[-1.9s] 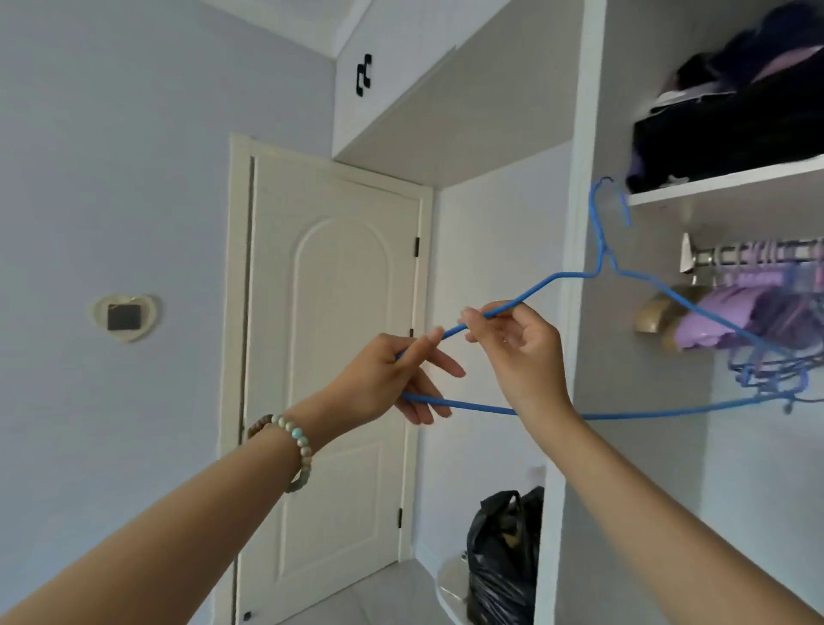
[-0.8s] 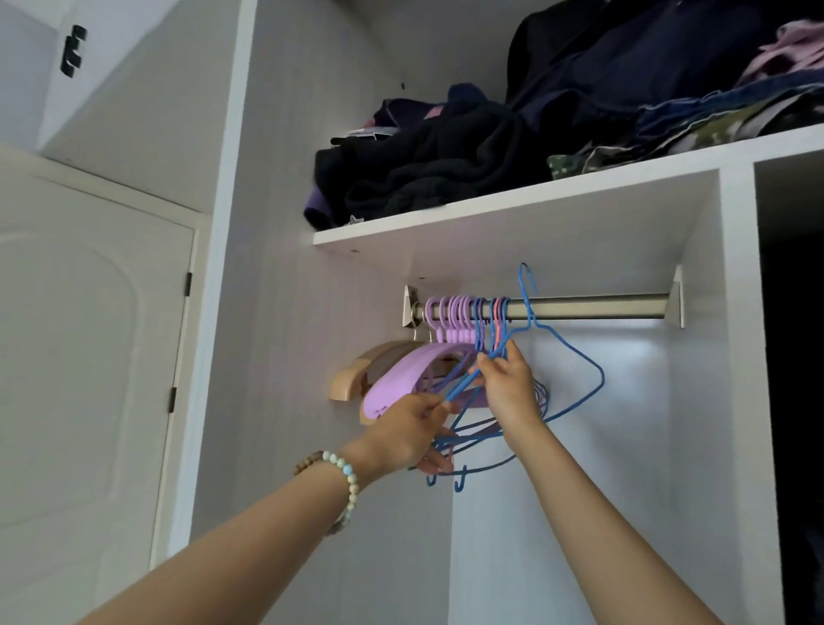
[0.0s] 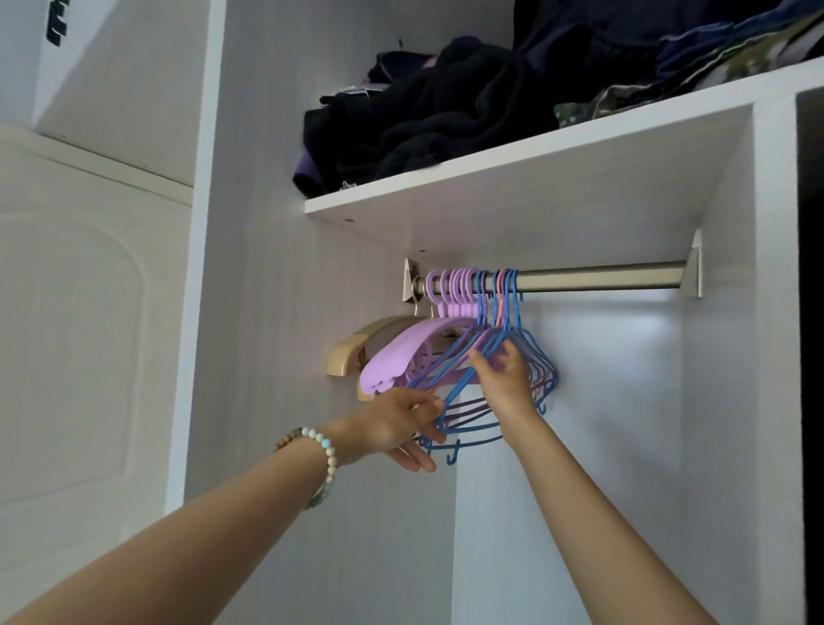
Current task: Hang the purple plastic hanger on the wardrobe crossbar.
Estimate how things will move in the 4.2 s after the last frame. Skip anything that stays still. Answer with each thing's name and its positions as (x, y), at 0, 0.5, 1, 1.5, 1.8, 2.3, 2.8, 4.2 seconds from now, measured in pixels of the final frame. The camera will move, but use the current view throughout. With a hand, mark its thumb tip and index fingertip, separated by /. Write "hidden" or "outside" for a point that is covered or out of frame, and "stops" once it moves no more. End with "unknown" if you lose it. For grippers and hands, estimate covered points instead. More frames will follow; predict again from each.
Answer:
left hand: (445, 398)/(448, 402) (243, 353)/(265, 357) unknown
right hand: (462, 341)/(486, 339) (319, 313)/(361, 286) outside unknown

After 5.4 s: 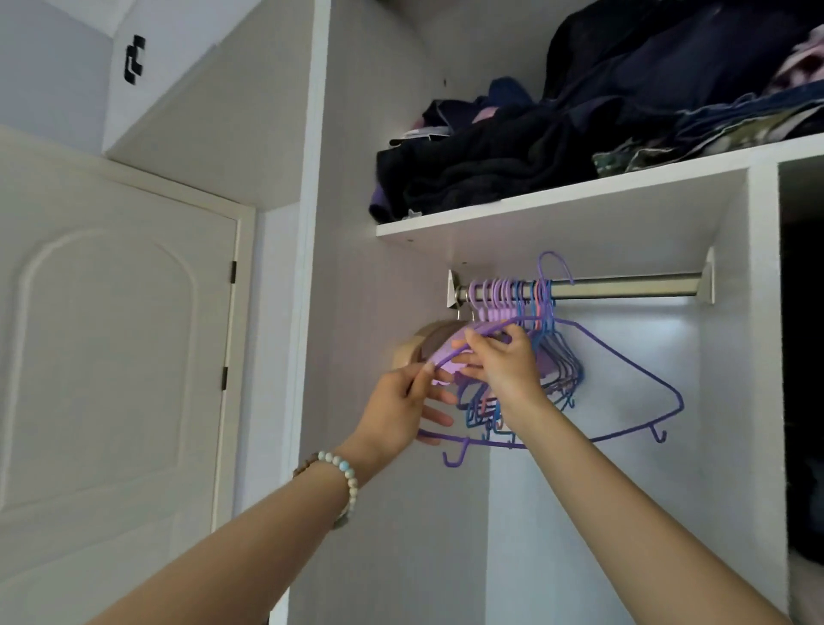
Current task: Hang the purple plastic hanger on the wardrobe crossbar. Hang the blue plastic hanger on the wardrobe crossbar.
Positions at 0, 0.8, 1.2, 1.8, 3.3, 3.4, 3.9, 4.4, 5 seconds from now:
purple plastic hanger: (547, 376) (569, 365) (552, 373) (516, 379) hidden hidden hidden hidden hidden
left hand: (433, 361)/(453, 382) (513, 397)/(513, 392) (494, 405)/(495, 399) (182, 381)/(181, 364) unknown
right hand: (467, 331)/(480, 326) (527, 342)/(526, 338) (509, 341)/(528, 338) (256, 349)/(301, 319) unknown

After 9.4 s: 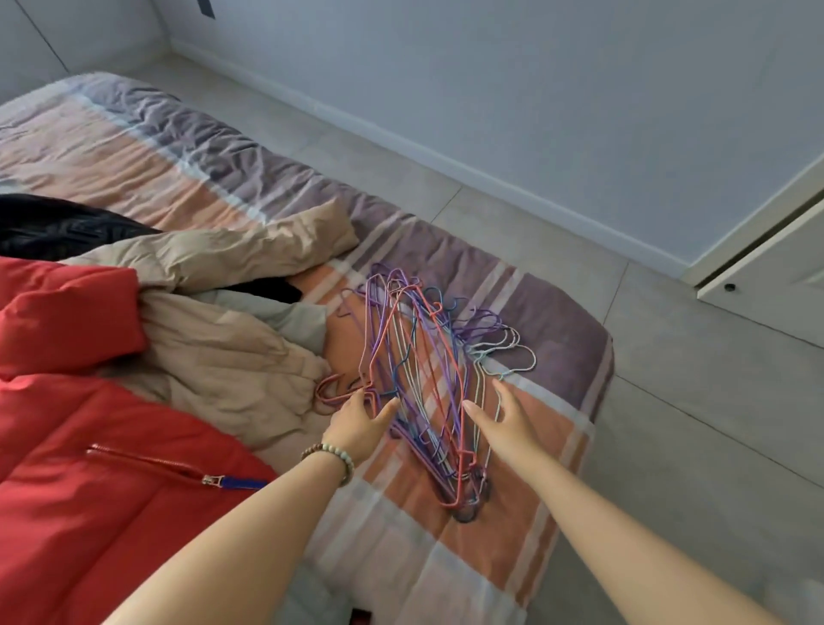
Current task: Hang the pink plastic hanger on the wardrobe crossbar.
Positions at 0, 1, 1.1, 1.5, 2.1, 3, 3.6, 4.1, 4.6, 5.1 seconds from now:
coral pink plastic hanger: (418, 387) (459, 361) (503, 328) outside hidden hidden hidden hidden hidden hidden
left hand: (399, 398)/(362, 388) (420, 395)/(419, 383) (451, 354)/(458, 347) outside unknown
right hand: (462, 401)/(490, 377) (487, 429)/(492, 409) (516, 411)/(528, 395) outside unknown

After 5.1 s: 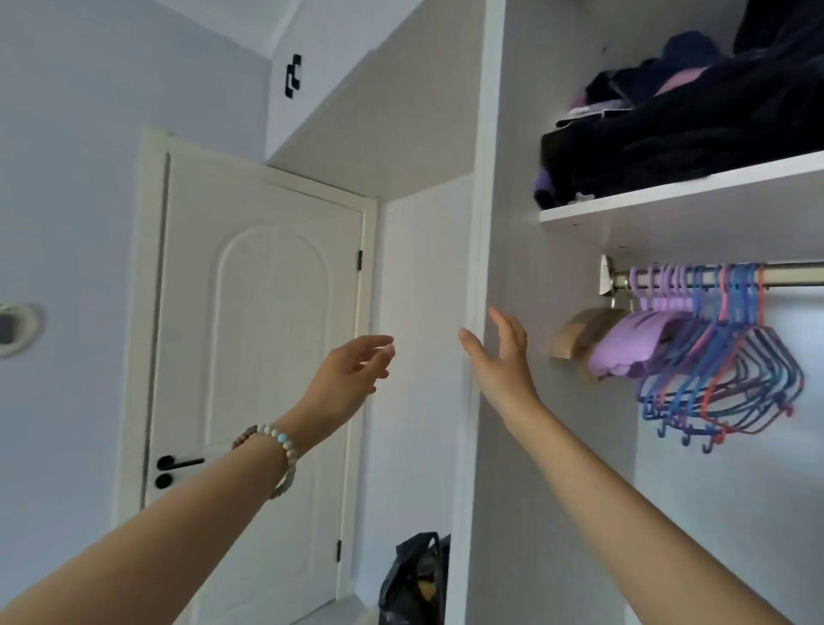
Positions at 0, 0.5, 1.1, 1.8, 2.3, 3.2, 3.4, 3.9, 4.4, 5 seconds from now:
thin dusty pink hanger: hidden hidden hidden hidden hidden hidden outside outside outside (654, 358)
left hand: (390, 346)/(397, 340) outside unknown
right hand: (463, 330)/(489, 306) outside outside unknown

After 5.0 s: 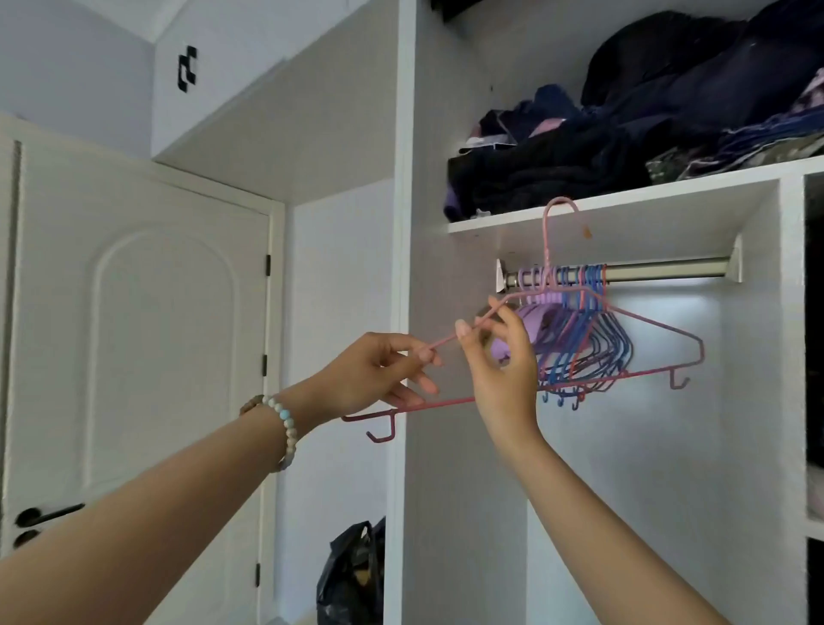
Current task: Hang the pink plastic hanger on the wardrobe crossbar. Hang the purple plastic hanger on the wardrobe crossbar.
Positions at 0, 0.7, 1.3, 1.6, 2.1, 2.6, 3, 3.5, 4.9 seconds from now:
thin dusty pink hanger: (547, 335) (663, 322) (633, 338) (636, 340) (619, 342) hidden hidden hidden hidden
left hand: (432, 350)/(441, 367) (595, 333)/(605, 337) (595, 344)/(596, 345) (587, 344)/(584, 353) (430, 318)/(420, 311) outside unknown
right hand: (456, 323)/(479, 299) (601, 313)/(596, 302) (595, 325)/(590, 319) (580, 320)/(594, 311) (459, 312)/(472, 293) outside unknown

